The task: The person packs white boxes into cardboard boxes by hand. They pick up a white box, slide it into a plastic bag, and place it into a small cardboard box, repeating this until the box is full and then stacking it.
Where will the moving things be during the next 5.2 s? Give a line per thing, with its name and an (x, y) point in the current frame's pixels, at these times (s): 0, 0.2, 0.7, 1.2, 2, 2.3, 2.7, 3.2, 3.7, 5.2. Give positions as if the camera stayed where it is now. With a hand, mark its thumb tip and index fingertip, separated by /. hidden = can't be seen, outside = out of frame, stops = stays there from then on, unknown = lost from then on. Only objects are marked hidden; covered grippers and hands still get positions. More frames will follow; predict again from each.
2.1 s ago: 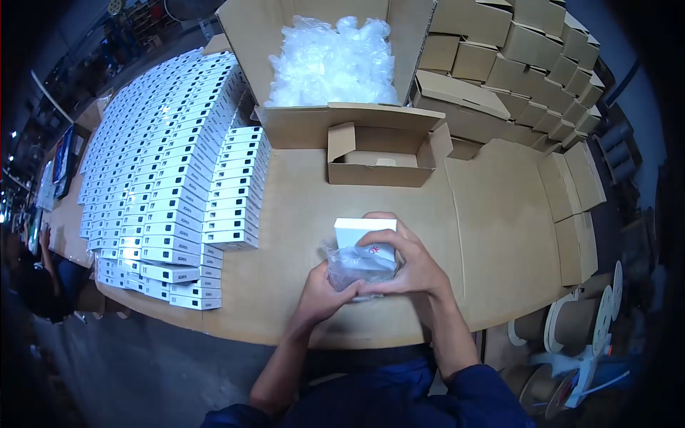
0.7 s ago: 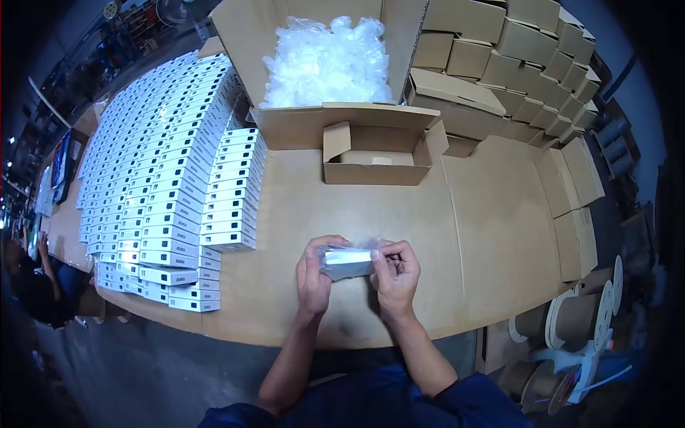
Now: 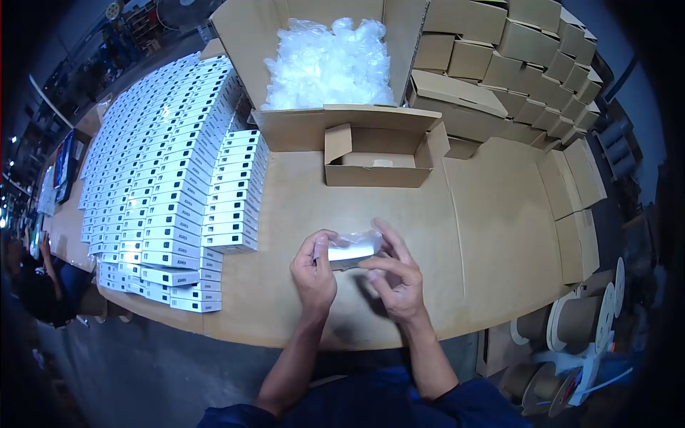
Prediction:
white square box: (350, 255) (353, 261) (355, 267) (364, 267) (410, 142) (413, 141) (421, 147) (420, 151) stops
clear plastic bag: (352, 249) (355, 256) (351, 264) (362, 267) (406, 136) (410, 138) (420, 145) (419, 149) stops
white square box: (171, 276) (171, 276) (171, 276) (171, 276) (171, 276) (171, 276) (171, 276) (171, 276) (171, 276) (255, 258)
left hand: (321, 237)/(334, 236) (323, 234)/(336, 229) (325, 245)/(323, 236) (355, 276)/(355, 261) (344, 208)/(341, 167) (342, 206)/(338, 164) (340, 207)/(335, 167) (345, 223)/(336, 177) (177, 310)/(158, 292) (253, 293)/(245, 291)
right hand: (369, 269)/(364, 258) (361, 272)/(357, 252) (365, 277)/(368, 257) (379, 278)/(376, 256) (424, 168)/(429, 162) (423, 160)/(427, 151) (422, 153)/(429, 152) (424, 164)/(432, 153) (231, 276)/(194, 254) (261, 271)/(249, 230)

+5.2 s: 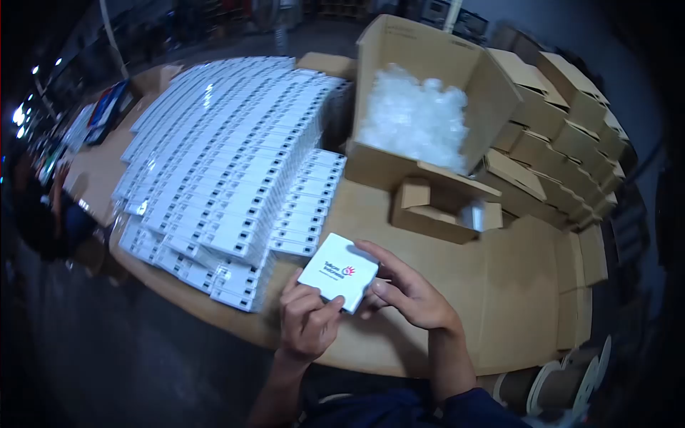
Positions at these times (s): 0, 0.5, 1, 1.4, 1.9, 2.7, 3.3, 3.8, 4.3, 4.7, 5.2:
white square box: (339, 273) (485, 156) (491, 111) (462, 110) (450, 229) (428, 288) (429, 296) (445, 294) (476, 271) (447, 270) (426, 277)
clear plastic bag: hidden hidden (437, 116) (433, 117) (412, 254) (412, 290) (417, 301) (425, 283) (417, 296) stops
left hand: (333, 304)/(342, 301) (443, 152)/(439, 144) (433, 105)/(430, 105) (422, 104)/(424, 97) (384, 232)/(385, 231) (416, 282)/(422, 269) (417, 296)/(416, 291) (425, 301)/(396, 256) (418, 310)/(414, 291) (416, 310)/(409, 283) (413, 306)/(411, 286)
right hand: (372, 285)/(358, 247) (488, 167)/(480, 157) (484, 125)/(484, 109) (450, 126)/(458, 106) (448, 244)/(448, 246) (420, 303)/(422, 302) (424, 304)/(423, 308) (437, 303)/(438, 301) (484, 283)/(492, 266) (469, 272)/(481, 260) (453, 265)/(458, 261)

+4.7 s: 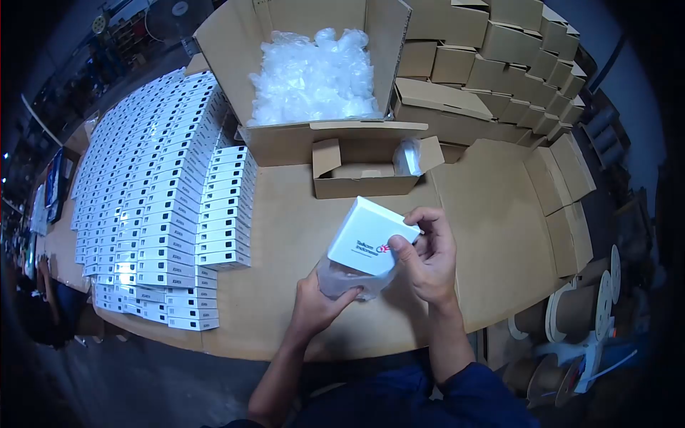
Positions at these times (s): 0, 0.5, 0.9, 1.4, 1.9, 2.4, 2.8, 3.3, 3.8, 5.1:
white square box: (371, 240) (360, 249) (352, 258) (352, 240) (349, 254) (352, 259) (357, 257) (360, 254) (354, 247) (402, 160)
clear plastic bag: (353, 277) (350, 274) (349, 286) (350, 266) (351, 250) (349, 259) (352, 255) (352, 250) (349, 248) (400, 157)
left hand: (357, 288)/(343, 260) (350, 286)/(344, 264) (321, 270)/(338, 264) (322, 253)/(336, 243) (309, 243)/(314, 216) (335, 255)/(344, 250) (331, 250)/(343, 250) (345, 265)/(339, 231) (341, 256)/(341, 239) (316, 164)/(311, 163)
right hand: (391, 238)/(406, 218) (376, 232)/(383, 224) (367, 237)/(365, 227) (383, 247)/(382, 240) (363, 272)/(375, 222) (367, 256)/(365, 254) (365, 276)/(357, 257) (368, 262)/(367, 243) (375, 257)/(370, 241) (403, 166)/(407, 166)

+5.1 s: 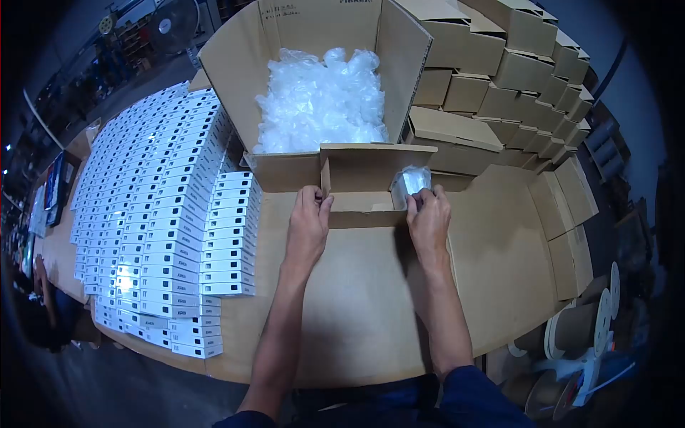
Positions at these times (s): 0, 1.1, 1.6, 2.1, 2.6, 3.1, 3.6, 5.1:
white square box: (227, 289) (227, 289) (227, 289) (227, 289) (237, 307) (296, 263) (385, 99) (384, 261)
left hand: (325, 197)/(319, 195) (324, 210)/(320, 205) (320, 228)/(310, 218) (257, 326)/(232, 299) (243, 329)/(237, 313) (301, 308)/(303, 295) (333, 79)/(336, 69) (317, 269)/(329, 266)
right hand: (412, 199)/(416, 199) (397, 193)/(414, 164) (399, 210)/(413, 182) (267, 300)/(242, 274) (265, 297)/(234, 271) (301, 269)/(283, 243) (376, 105)/(362, 96) (368, 276)/(365, 278)

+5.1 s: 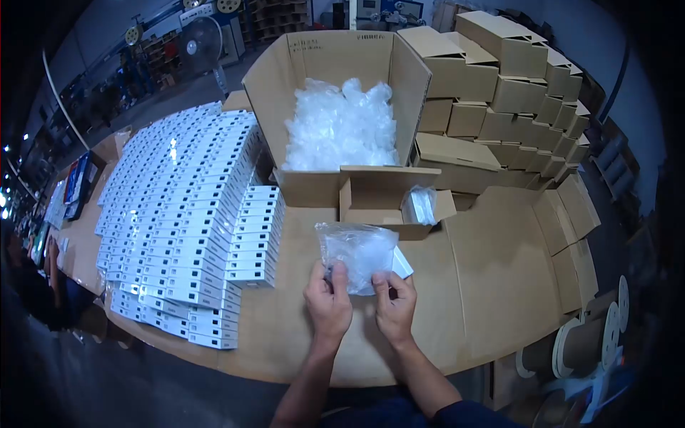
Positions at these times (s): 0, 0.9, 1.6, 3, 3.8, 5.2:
white square box: (392, 264) (394, 282) (393, 268) (372, 284) (365, 289) (359, 302)
clear plastic bag: (356, 257) (365, 306) (366, 313) (361, 314) (363, 319) (360, 300)
left hand: (334, 263)/(344, 264) (376, 324)/(359, 292) (376, 333)/(361, 302) (372, 326)/(354, 307) (336, 304)/(342, 296) (344, 311)/(335, 308)
right hand: (377, 272)/(375, 277) (392, 301)/(388, 302) (379, 315)/(380, 298) (390, 290)/(376, 290) (378, 282)/(359, 270) (392, 287)/(386, 287)

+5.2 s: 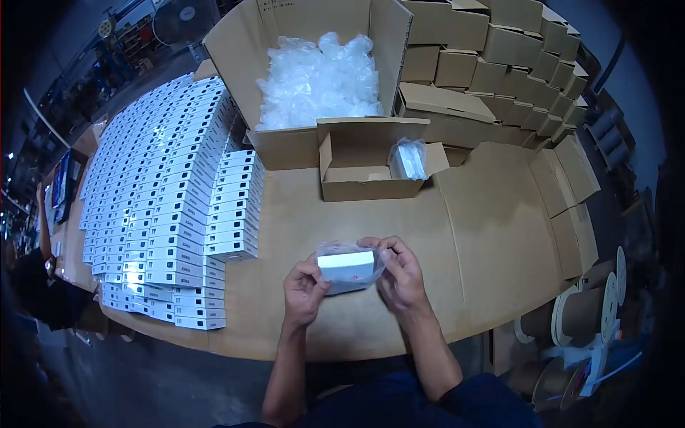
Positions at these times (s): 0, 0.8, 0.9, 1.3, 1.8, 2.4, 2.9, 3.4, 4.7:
white square box: (346, 269) (351, 276) (350, 274) (357, 269) (360, 277) (359, 277) (369, 272) (367, 249) (390, 162)
clear plastic bag: (347, 266) (350, 272) (350, 268) (351, 262) (357, 272) (356, 273) (362, 272) (358, 247) (388, 159)
left hand: (329, 279)/(319, 276) (316, 262)/(329, 260) (311, 260)/(324, 259) (315, 254)/(324, 236) (336, 264)/(350, 269) (324, 257)/(338, 262) (355, 283)/(359, 266) (354, 261)/(347, 223) (324, 222)/(323, 180)
right hand: (382, 250)/(375, 250) (381, 258)/(375, 260) (380, 260)/(375, 251) (365, 278)/(372, 254) (378, 269)/(372, 268) (369, 286)/(367, 267) (377, 282)/(376, 264) (388, 260)/(390, 251) (401, 177)/(402, 171)

